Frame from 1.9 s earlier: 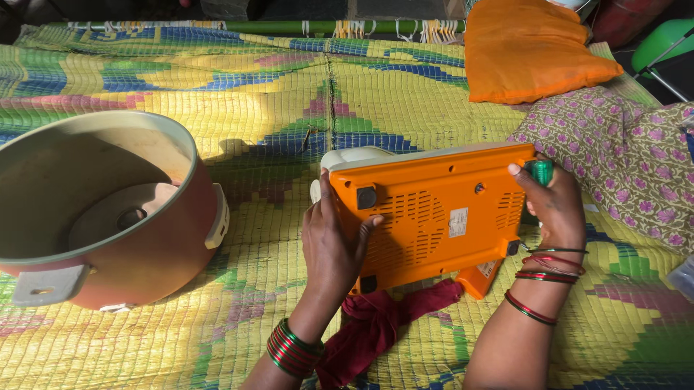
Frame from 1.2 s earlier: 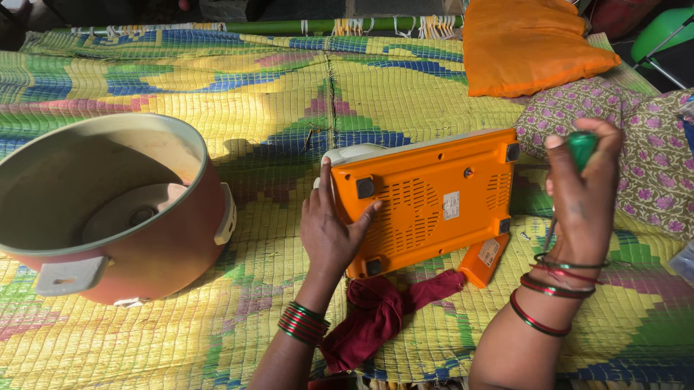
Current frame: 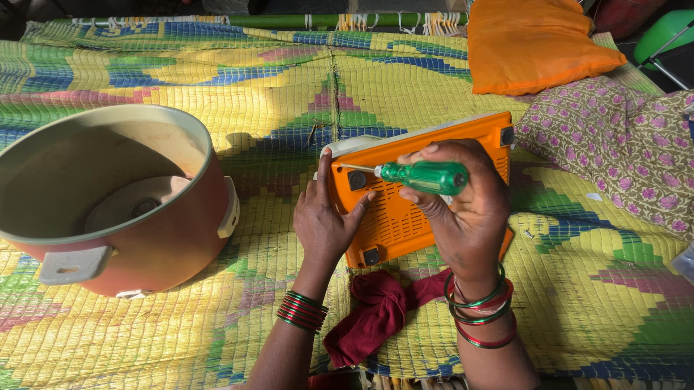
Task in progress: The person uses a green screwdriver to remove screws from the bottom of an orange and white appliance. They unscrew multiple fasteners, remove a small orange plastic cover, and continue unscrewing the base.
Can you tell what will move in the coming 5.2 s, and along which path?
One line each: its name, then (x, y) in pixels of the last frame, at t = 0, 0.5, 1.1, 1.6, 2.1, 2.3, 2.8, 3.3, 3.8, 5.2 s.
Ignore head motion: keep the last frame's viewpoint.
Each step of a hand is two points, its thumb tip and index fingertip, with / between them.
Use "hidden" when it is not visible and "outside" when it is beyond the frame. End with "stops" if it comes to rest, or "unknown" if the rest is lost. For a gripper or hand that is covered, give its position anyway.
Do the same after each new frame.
green screwdriver: (410, 175) (397, 175) (383, 179) (373, 179) (370, 186) (370, 185) (364, 199) (371, 182) stops
right hand: (402, 191)/(426, 158) (387, 189)/(406, 157) (371, 194)/(389, 162) (360, 194)/(375, 165) (365, 200)/(369, 174) (371, 197)/(374, 171) (382, 219)/(364, 210) (364, 205)/(376, 177) (372, 208)/(375, 188) (358, 204)/(363, 190)

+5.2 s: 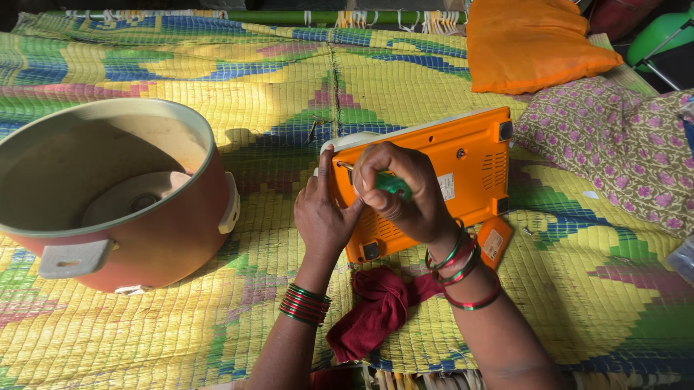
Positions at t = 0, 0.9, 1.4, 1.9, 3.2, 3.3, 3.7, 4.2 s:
right hand: (371, 200)/(374, 186) (362, 210)/(383, 180) (383, 207)/(380, 190) (365, 223)/(366, 198) (375, 205)/(377, 196) (378, 211)/(374, 200) (376, 209)/(379, 190) (390, 201)/(394, 183)

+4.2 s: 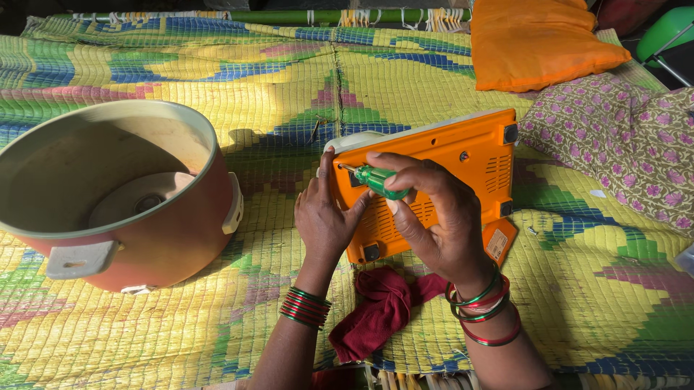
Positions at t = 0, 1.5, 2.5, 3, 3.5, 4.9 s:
right hand: (392, 201)/(395, 183) (387, 207)/(386, 189) (394, 201)/(387, 189) (395, 201)/(391, 194) (386, 203)/(383, 194) (385, 198)/(385, 181)

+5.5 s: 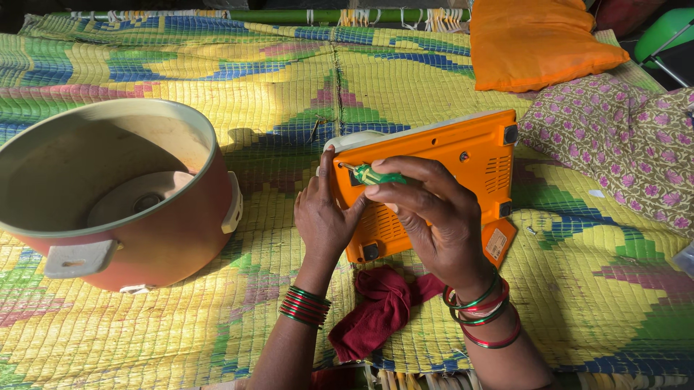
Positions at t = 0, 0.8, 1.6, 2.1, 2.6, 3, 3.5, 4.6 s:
right hand: (387, 205)/(376, 192) (373, 220)/(380, 193) (386, 206)/(391, 200) (376, 215)/(386, 199) (387, 211)/(391, 196) (397, 200)/(396, 183) (391, 198)/(381, 184) (392, 205)/(383, 188)

